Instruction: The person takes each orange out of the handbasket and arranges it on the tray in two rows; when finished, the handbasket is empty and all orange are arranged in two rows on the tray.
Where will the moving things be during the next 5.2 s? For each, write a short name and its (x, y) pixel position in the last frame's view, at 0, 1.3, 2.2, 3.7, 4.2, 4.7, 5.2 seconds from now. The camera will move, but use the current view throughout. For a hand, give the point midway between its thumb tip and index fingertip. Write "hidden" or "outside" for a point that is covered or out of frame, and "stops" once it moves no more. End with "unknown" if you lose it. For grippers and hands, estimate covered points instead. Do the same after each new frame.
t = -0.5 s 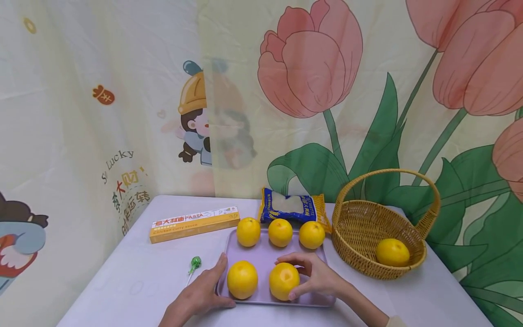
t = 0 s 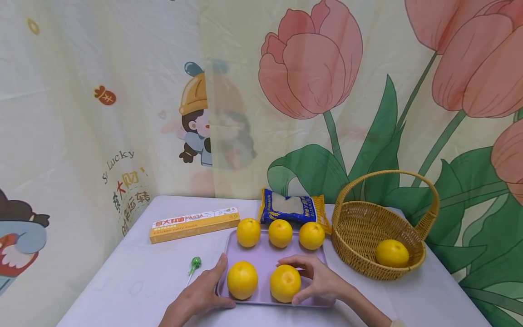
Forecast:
orange: (392, 254) (392, 254) (360, 237) (363, 229) (353, 240) (331, 269) (322, 278)
right hand: (283, 281) (373, 216) (361, 224) (365, 221) (355, 233) (331, 260) (323, 269)

